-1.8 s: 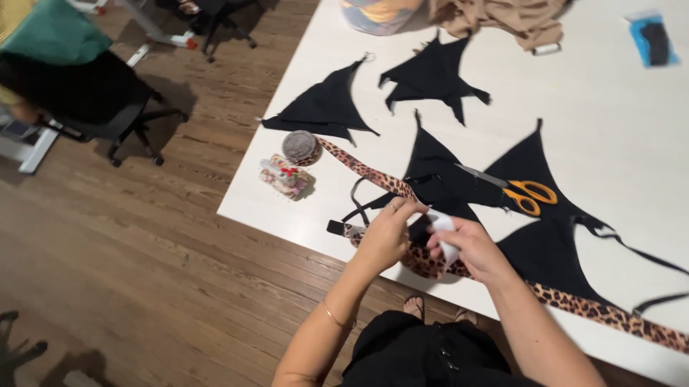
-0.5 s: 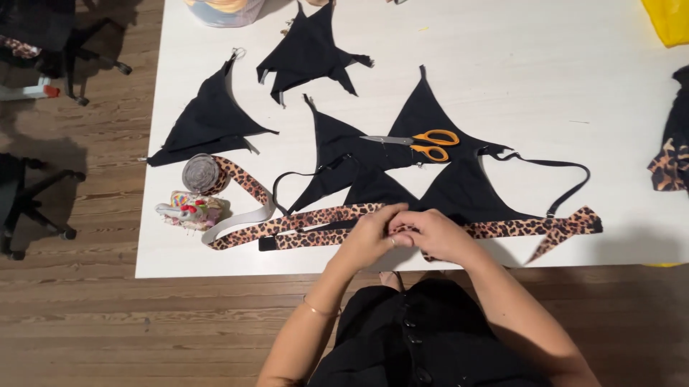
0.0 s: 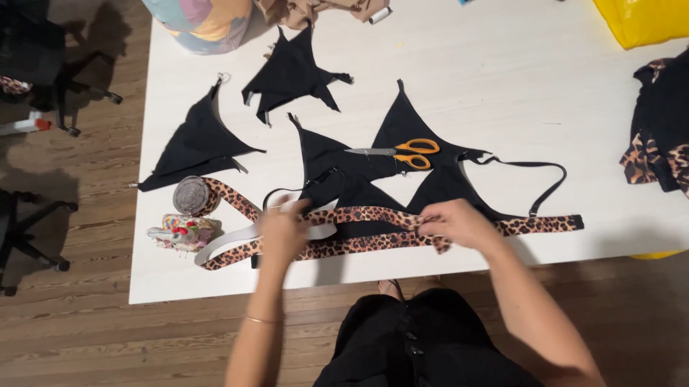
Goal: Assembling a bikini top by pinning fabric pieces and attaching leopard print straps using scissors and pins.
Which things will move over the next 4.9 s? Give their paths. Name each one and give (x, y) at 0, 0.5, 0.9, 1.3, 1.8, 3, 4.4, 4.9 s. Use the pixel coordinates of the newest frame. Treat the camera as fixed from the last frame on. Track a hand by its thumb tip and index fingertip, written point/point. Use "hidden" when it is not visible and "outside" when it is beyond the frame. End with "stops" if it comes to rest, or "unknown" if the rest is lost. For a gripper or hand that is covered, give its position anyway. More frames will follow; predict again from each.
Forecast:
roll of leopard print elastic: (312, 219) (287, 239) (296, 234) (300, 237) (321, 224) (327, 221) (290, 242) (290, 231)
left hand: (312, 230)/(315, 207) (385, 242)/(385, 240) (331, 254)/(329, 247) (405, 252)/(405, 250) (453, 241)/(449, 236) (480, 241)/(475, 231) (358, 241)/(348, 239) (348, 240)/(341, 241)
right hand: (420, 238)/(418, 232) (419, 243)/(413, 232) (450, 232)/(442, 230) (427, 259)/(424, 251) (560, 226)/(561, 223) (571, 226)/(586, 223) (573, 218)/(577, 218) (581, 221)/(581, 218)

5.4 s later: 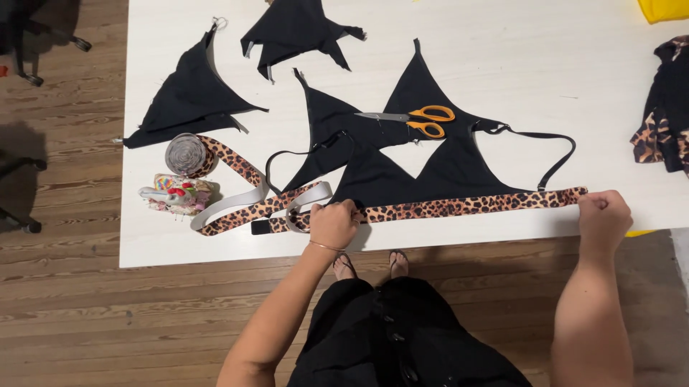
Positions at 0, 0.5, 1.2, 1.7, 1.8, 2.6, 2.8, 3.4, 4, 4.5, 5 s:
roll of leopard print elastic: (296, 197) (298, 196) (296, 197) (298, 195) (298, 194) (298, 195) (297, 198) (244, 207) (237, 213) (247, 201) (244, 200)
left hand: (352, 215)/(349, 215) (340, 216)/(341, 212) (341, 213)/(337, 212) (342, 206)/(337, 209) (342, 210)/(335, 211) (343, 213)/(333, 212) (342, 216)/(335, 213) (270, 230)/(271, 223) (266, 227)/(262, 230) (269, 222)/(265, 220) (267, 220)/(263, 217)
right hand: (588, 201)/(587, 199) (586, 197)/(587, 200) (588, 197)/(590, 198) (588, 194)/(592, 195) (587, 194)/(592, 196) (610, 205)/(595, 204) (461, 206)/(458, 202) (407, 212)/(409, 210) (411, 211)/(409, 210) (408, 209)/(409, 207) (430, 123)/(425, 104)

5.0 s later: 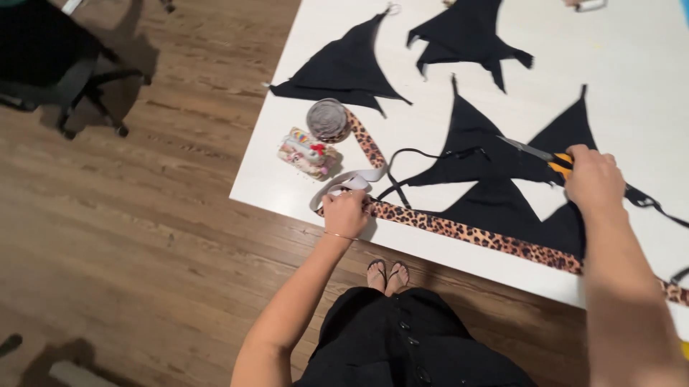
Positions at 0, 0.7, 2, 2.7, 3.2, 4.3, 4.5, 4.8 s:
orange-handled scissors: (551, 159) (472, 241) (364, 253) (532, 236) (565, 166) stops
roll of leopard print elastic: (355, 178) (372, 181) (380, 174) (358, 119) (398, 117) (426, 222) (428, 228) (475, 173)
left hand: (369, 205)/(366, 200) (372, 210)/(372, 210) (366, 215)/(366, 215) outside (419, 67)/(420, 71) (373, 196)/(380, 196) (367, 200)/(372, 200) (385, 127)/(399, 128)
right hand: (570, 172)/(570, 152) (482, 261)/(470, 249) (349, 272)/(366, 246) (518, 258)/(534, 250) (576, 182)/(579, 177) (633, 308)/(641, 302) (659, 331)/(667, 327) outside

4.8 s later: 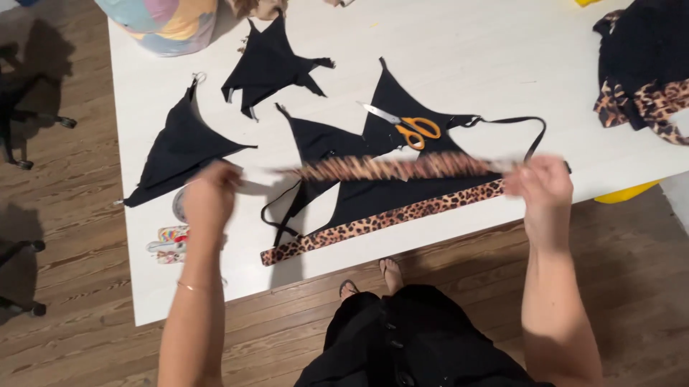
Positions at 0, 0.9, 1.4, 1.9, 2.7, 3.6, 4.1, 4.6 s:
roll of leopard print elastic: (344, 169) (249, 123) stops
cut leopard print elastic strip: (415, 212) (414, 212) (416, 211) (417, 213) (422, 209) (430, 200) (431, 204) (424, 214)
left hand: (226, 184)/(238, 178) (286, 255)/(270, 243) (279, 256)/(272, 258) (268, 256)/(271, 262) (270, 254)/(271, 258) (273, 252)/(272, 253) (262, 241)/(256, 240) (242, 150)/(243, 147)
right hand: (521, 173)/(528, 156) (540, 177)/(554, 167) (557, 169)/(568, 165) (563, 166)/(573, 160) (573, 168)/(567, 160) (563, 157)/(562, 153) (545, 139)/(541, 135) (351, 157)/(343, 150)

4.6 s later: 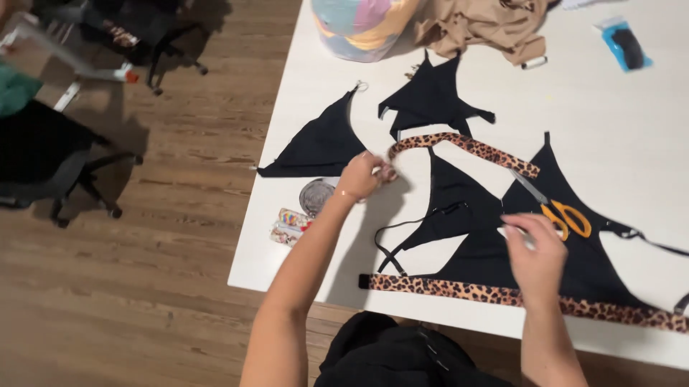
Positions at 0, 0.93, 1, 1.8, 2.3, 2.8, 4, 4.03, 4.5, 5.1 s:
roll of leopard print elastic: (398, 148) (355, 170) (358, 171) (480, 189) (527, 202) (435, 227) (496, 255) (495, 256) (491, 237) (450, 289)
left hand: (385, 170)/(386, 168) (347, 195)/(352, 195) (349, 196)/(353, 197) (343, 187)/(348, 189) (539, 214)/(542, 197) (534, 251)/(540, 239) (375, 253)/(373, 245) (374, 251)/(372, 244) (362, 221)/(364, 221) (618, 357)/(610, 275)
right hand: (507, 227)/(504, 219) (356, 162)/(376, 151) (349, 165)/(373, 148) (588, 166)/(624, 136) (624, 204)/(625, 159) (617, 252)/(628, 241) unknown

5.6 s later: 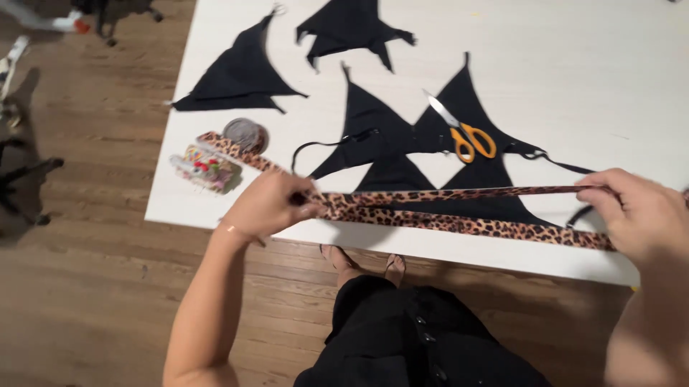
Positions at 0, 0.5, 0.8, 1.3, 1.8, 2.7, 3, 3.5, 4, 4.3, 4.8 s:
roll of leopard print elastic: (361, 199) (374, 231) (374, 214) (369, 213) (280, 214) (263, 196) (324, 197) (287, 195) (273, 195) (236, 199) (226, 194)
cut leopard print elastic strip: (474, 226) (474, 226) (474, 226) (474, 226) (474, 226) (450, 224) (448, 224) (445, 220) (385, 199) stops
left hand: (324, 211)/(316, 208) (311, 225)/(307, 220) (322, 214)/(318, 211) (320, 209)/(318, 207) (481, 193)/(494, 151) (372, 122)/(371, 131) (368, 130)/(365, 136) (440, 152)/(443, 155) (387, 117)/(387, 113) (320, 100)/(316, 100) (305, 102)/(299, 106)
right hand: (589, 189)/(581, 185) (599, 274)/(601, 266) (606, 244)/(613, 246) (600, 240)/(606, 246) (480, 168)/(486, 168) (604, 238)/(610, 238) (602, 238)/(613, 238) (589, 229)/(598, 229) (412, 115)/(429, 99) (345, 106)/(359, 93) (312, 111)/(328, 95)

